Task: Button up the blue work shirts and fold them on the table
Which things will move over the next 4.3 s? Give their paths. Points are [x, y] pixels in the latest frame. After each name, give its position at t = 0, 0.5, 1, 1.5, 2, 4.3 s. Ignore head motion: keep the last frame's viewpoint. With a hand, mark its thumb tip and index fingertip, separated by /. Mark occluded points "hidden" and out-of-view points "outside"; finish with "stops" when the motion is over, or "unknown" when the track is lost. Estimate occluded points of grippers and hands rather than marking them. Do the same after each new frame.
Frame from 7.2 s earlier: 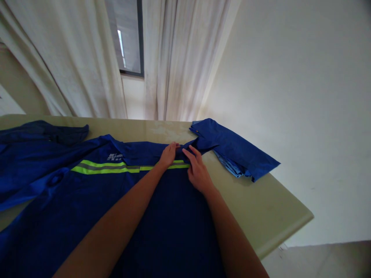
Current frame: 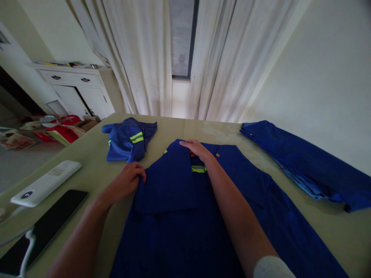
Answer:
bright blue work shirt with reflective stripe: [200, 205] [199, 200] [198, 214] [208, 221] [214, 219] [210, 220]
left hand: [135, 179]/[143, 183] [161, 182]/[163, 169] [168, 193]/[164, 171] [195, 185]/[197, 175] [216, 185]/[210, 168] outside
right hand: [182, 144]/[183, 149] [175, 145]/[178, 137] [182, 157]/[182, 148] [268, 228]/[269, 205] [268, 226]/[269, 204] outside

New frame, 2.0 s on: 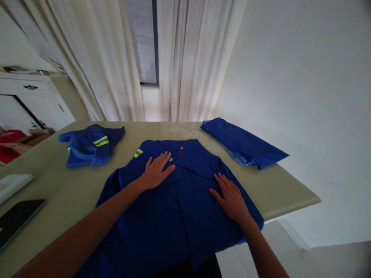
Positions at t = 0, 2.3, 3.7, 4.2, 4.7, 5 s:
bright blue work shirt with reflective stripe: [174, 195] [174, 199] [167, 162] [166, 162] [166, 192] [172, 189]
left hand: [173, 168]/[171, 158] outside [123, 155]/[116, 153] [112, 178]/[105, 170] [124, 179]/[124, 176] [157, 163]/[156, 156]
right hand: [212, 190]/[215, 176] [254, 245]/[250, 242] [204, 144]/[209, 143] [222, 162]/[225, 163] [229, 171]/[230, 163] [196, 161]/[199, 152]

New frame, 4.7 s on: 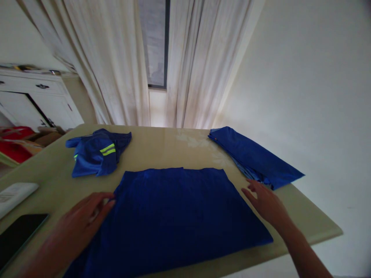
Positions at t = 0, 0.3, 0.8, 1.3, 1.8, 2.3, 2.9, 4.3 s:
bright blue work shirt with reflective stripe: [174, 212] [178, 205] [187, 223] [298, 168] [259, 154] [258, 153] [254, 153] [260, 156]
navy short-sleeved work shirt with chest logos: [97, 152] [97, 152] [97, 152] [97, 152] [97, 152] [97, 152] [97, 152] [170, 148]
left hand: [130, 197]/[129, 191] [164, 175]/[162, 166] [161, 193]/[164, 191] [266, 170]/[267, 169] [207, 181]/[211, 179] [209, 183]/[213, 181] [210, 182]/[214, 179] [137, 159]/[138, 150]
right hand: [240, 190]/[241, 180] [204, 175]/[207, 164] [224, 203]/[221, 198] [274, 93]/[273, 106] [236, 153]/[245, 150] [241, 149]/[245, 150] [225, 157]/[226, 153] [223, 185]/[222, 168]

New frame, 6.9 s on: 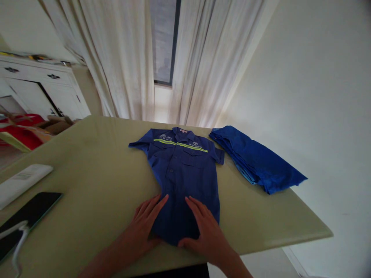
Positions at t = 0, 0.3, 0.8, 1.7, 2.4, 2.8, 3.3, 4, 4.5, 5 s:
navy short-sleeved work shirt with chest logos: [184, 178] [187, 175] [183, 175] [178, 201] [179, 195] stops
left hand: [156, 233]/[165, 198] [180, 205]/[189, 189] [148, 190]/[161, 183] [173, 171]/[177, 165] [177, 181]/[184, 177] stops
right hand: [186, 229]/[189, 197] [182, 234]/[185, 214] [223, 233]/[211, 213] [180, 176]/[185, 177] [186, 178]/[186, 178] stops

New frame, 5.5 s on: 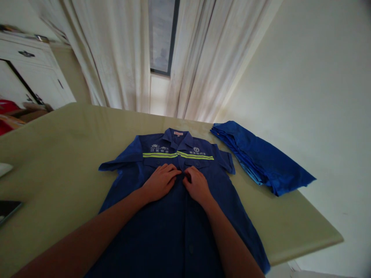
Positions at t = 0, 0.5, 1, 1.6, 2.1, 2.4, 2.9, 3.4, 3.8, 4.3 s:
left hand: [175, 178]/[183, 174] [174, 178]/[184, 174] [175, 179]/[181, 177] [175, 179]/[183, 177] [180, 183]/[180, 179] [177, 179]/[180, 181] [179, 181]/[179, 175] [180, 188]/[180, 175] [175, 166]/[173, 171] [175, 159]/[177, 156]
right hand: [186, 178]/[184, 177] [187, 177]/[184, 176] [185, 178]/[182, 178] [187, 175]/[184, 173] [185, 175]/[182, 173] [184, 175]/[181, 173] [186, 173]/[183, 171] [187, 168]/[186, 161] [177, 159]/[178, 161] [180, 158]/[178, 158]

